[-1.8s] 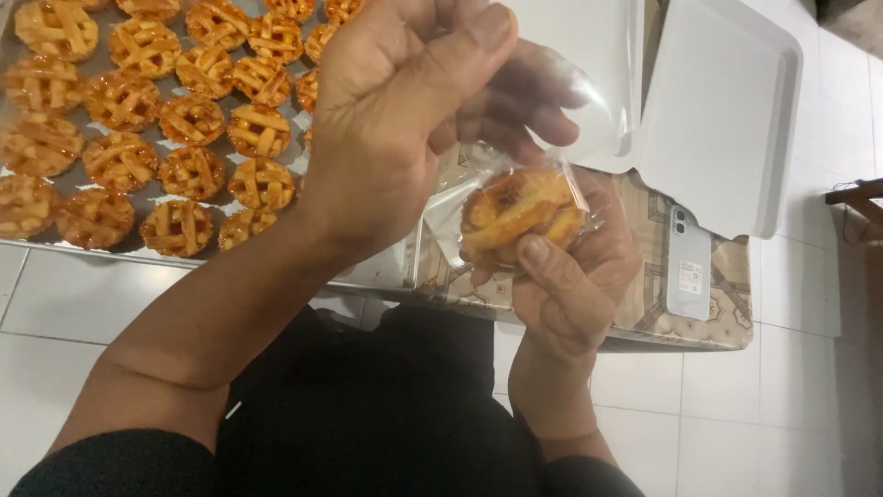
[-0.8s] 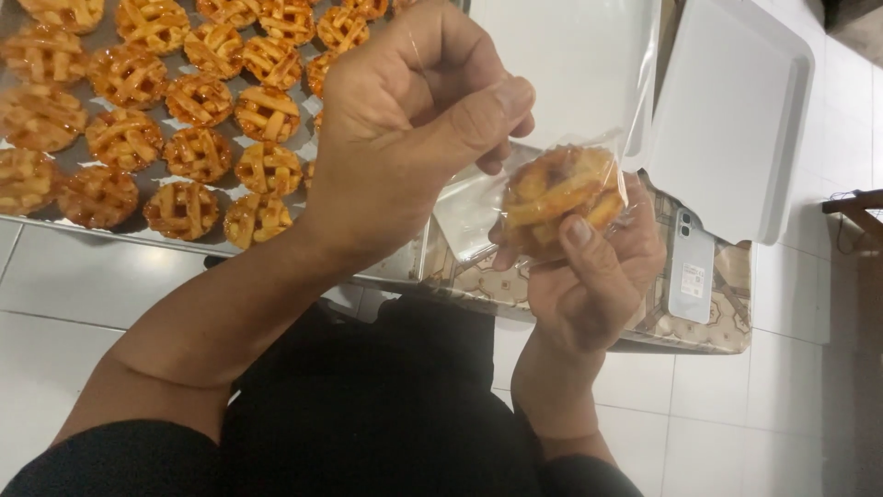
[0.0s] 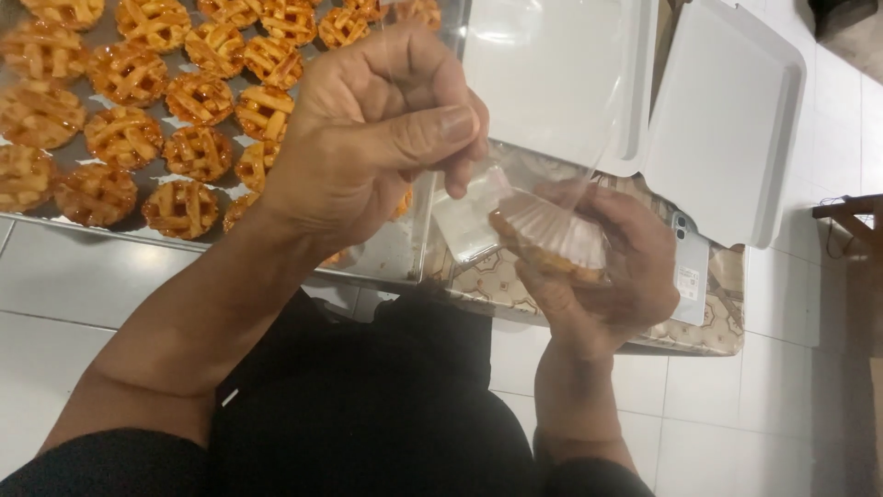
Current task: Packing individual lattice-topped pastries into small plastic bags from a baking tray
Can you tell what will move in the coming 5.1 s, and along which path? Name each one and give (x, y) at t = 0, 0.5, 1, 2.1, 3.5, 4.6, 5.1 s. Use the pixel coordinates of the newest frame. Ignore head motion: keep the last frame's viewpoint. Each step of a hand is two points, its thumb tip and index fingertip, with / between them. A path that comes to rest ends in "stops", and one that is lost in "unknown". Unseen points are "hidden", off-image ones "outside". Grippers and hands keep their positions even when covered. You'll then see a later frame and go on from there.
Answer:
lattice pastry in plastic bag: (549, 237) (606, 177) (520, 80) (501, 86) stops
small clear plastic bag: (490, 62) (460, 92) (409, 114) (518, 223) (505, 273) (419, 264) (433, 267)
left hand: (475, 118)/(461, 114) (428, 149)/(417, 149) (397, 162)/(386, 164) (513, 245)/(451, 248) (465, 228)/(443, 264) (392, 280)/(393, 272) (416, 250)/(413, 254)
right hand: (532, 251)/(594, 194) (590, 187)/(608, 174) (524, 84)/(542, 82) (597, 263)/(601, 264) (540, 298)/(557, 295) (444, 250)/(437, 245) (442, 284)/(445, 246)

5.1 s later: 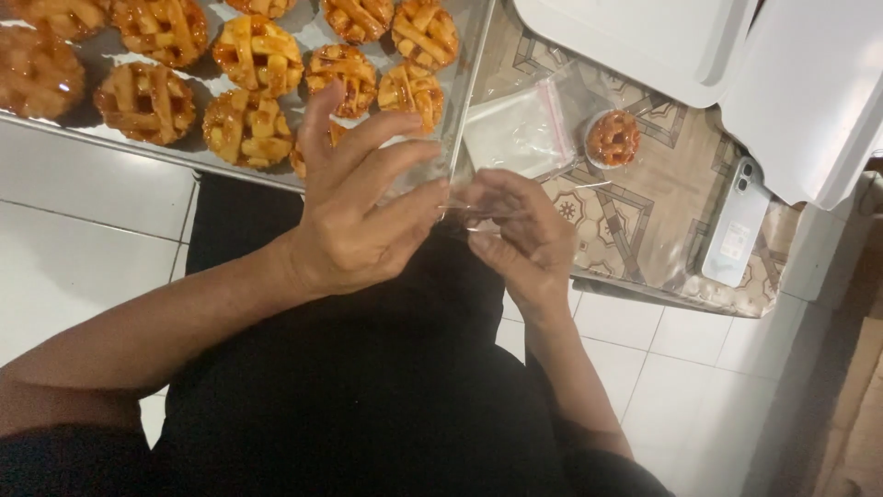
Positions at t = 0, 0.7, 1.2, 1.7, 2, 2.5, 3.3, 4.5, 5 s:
small clear plastic bag: (462, 210) (542, 177) (599, 167) (576, 187) (577, 185) (577, 167) (618, 146) (666, 179) (670, 235)
left hand: (443, 186)/(438, 192) (512, 182)/(506, 187) (550, 155)/(531, 191) (544, 153)/(529, 210) (543, 149)/(511, 210) (457, 97)/(502, 199) (552, 191)/(524, 209) (558, 265)/(567, 194) (593, 247)/(529, 266)
right hand: (471, 231)/(479, 183) (595, 224)/(589, 217) (605, 296)/(669, 241) (602, 211)/(606, 196) (603, 168)/(626, 182) (614, 178)/(616, 176) (713, 299)/(828, 280) (709, 217)/(775, 212) (685, 278)/(724, 260)

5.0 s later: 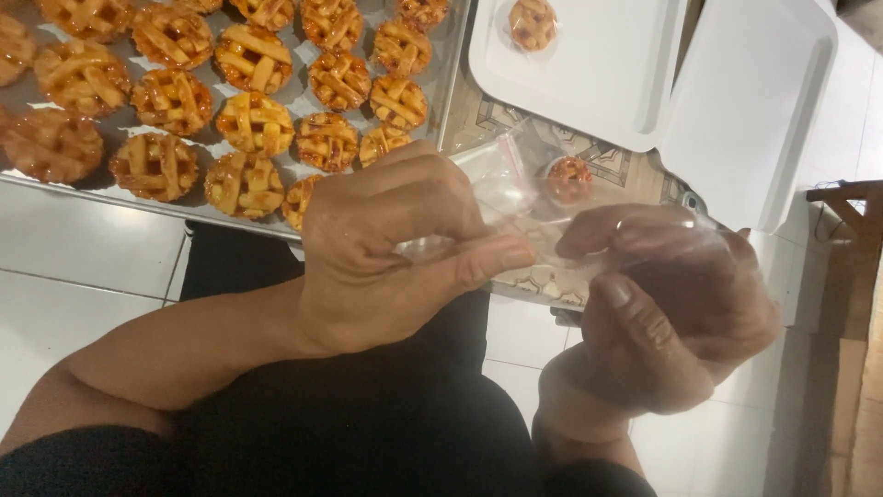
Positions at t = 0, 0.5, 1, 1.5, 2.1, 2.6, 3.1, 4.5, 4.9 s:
small clear plastic bag: (586, 242) (536, 252) (554, 206) (547, 218) (518, 225) (561, 205) (589, 240) (521, 213) (589, 204)
left hand: (527, 252)/(482, 271) (513, 257)/(487, 275) (481, 210)/(456, 255) (494, 170)/(472, 249) (481, 167)/(455, 238) (487, 247)/(504, 107) (556, 246)/(539, 251) (534, 232)/(525, 189) (510, 176)/(440, 74)
right hand: (609, 278)/(630, 259) (598, 262)/(590, 244) (646, 235)/(720, 204) (582, 245)/(575, 266) (552, 238)/(552, 273) (578, 238)/(590, 227) (632, 252)/(644, 231) (566, 229)/(582, 211) (591, 229)/(625, 213)

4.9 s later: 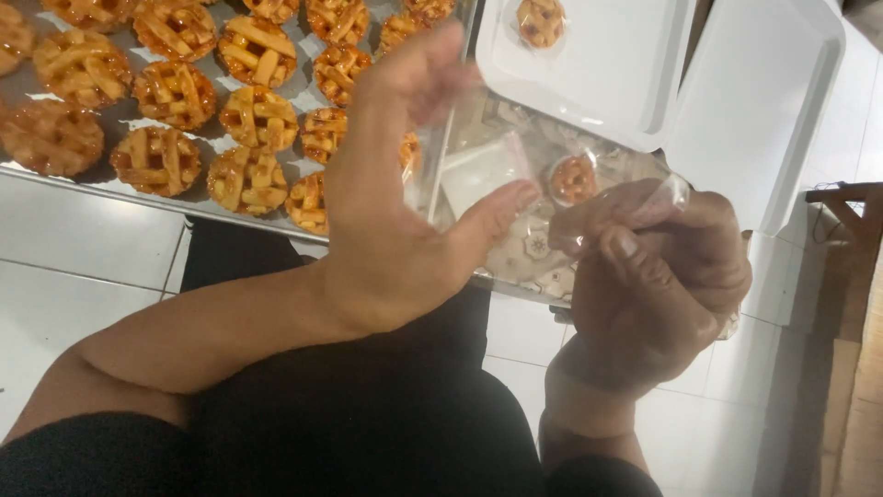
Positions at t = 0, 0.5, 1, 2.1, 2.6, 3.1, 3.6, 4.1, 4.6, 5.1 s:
small clear plastic bag: (607, 207) (582, 202) (566, 176) (437, 192) (420, 189) (404, 183) (360, 162) (293, 73) outside outside
left hand: (526, 176)/(460, 71) (559, 247)/(553, 225) (507, 176)/(506, 216) (434, 184)/(442, 154) (431, 137)/(441, 71) (423, 134)/(440, 53) (343, 92)/(371, 33) outside outside outside
right hand: (608, 232)/(646, 217) (599, 248)/(619, 245) (604, 233)/(649, 221) (459, 230)/(458, 227) (428, 262)/(434, 238) (416, 276)/(416, 220) (390, 295)/(397, 237) (496, 133)/(505, 104) outside outside

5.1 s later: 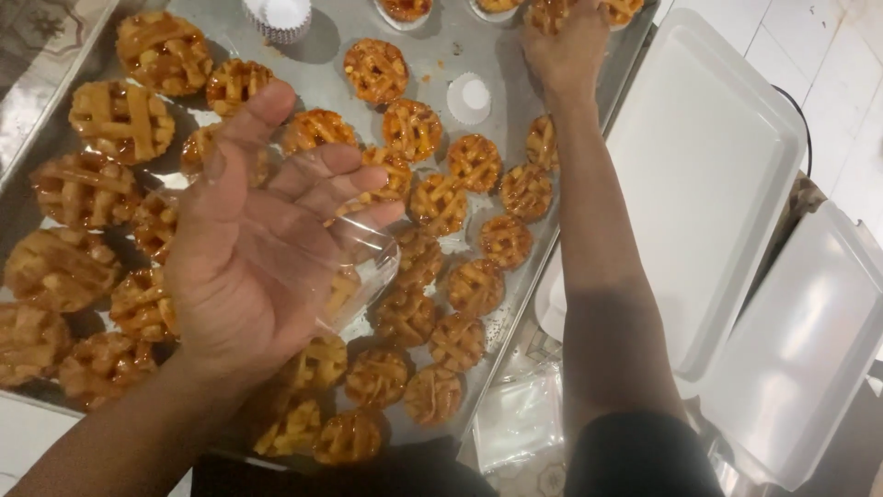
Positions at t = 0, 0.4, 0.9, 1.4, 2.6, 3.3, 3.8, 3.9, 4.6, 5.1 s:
small clear plastic bag: (310, 248) (332, 314) outside outside outside outside outside outside outside outside
lattice pastry in paper cup: (552, 14) (583, 117) outside outside outside outside outside outside stops
left hand: (239, 157)/(294, 97) (249, 233)/(326, 146) outside/(533, 337) outside/(603, 491) outside outside outside outside outside outside
right hand: (535, 23)/outside (558, 135)/(603, 102) outside outside outside (538, 478)/(580, 467) outside outside outside outside

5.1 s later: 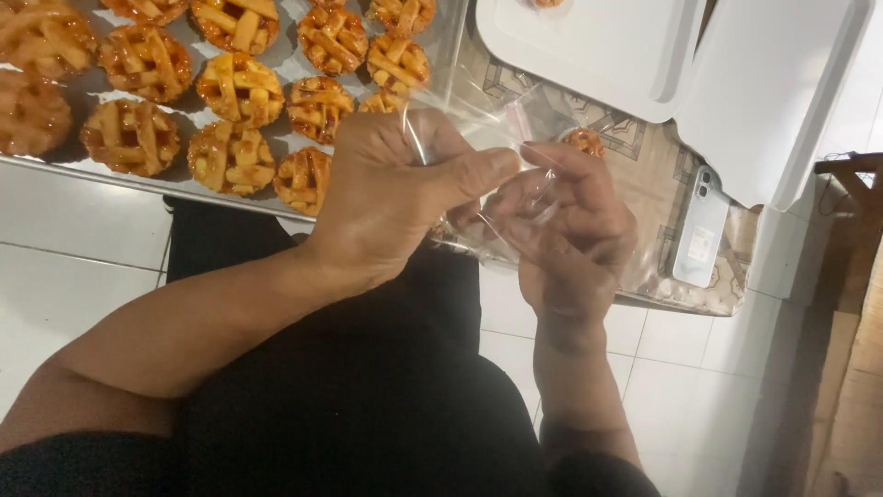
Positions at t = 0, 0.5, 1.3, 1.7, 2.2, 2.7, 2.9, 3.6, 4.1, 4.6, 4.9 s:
small clear plastic bag: (483, 173) (469, 159) (479, 150) (486, 141) (505, 148) (524, 162) (532, 172) (533, 177) (520, 168) (549, 159) (567, 160)
left hand: (510, 157)/(487, 190) (506, 161)/(490, 199) (496, 161)/(522, 69) (510, 143)/(518, 59) (525, 138)/(516, 43) (528, 156)/(516, 173) (532, 144)/(514, 169) (522, 132)/(507, 161) (510, 121)/(500, 149) (533, 128)/(517, 143) (531, 187)/(528, 152)
right hand: (515, 229)/(535, 191) (503, 197)/(513, 137) (509, 164)/(490, 192) (483, 165)/(478, 168) (522, 160)/(485, 172) (538, 198)/(534, 181) (589, 230)/(608, 208) (512, 231)/(574, 187) (534, 231)/(592, 200) (564, 184)/(556, 176) (580, 191)/(544, 179)

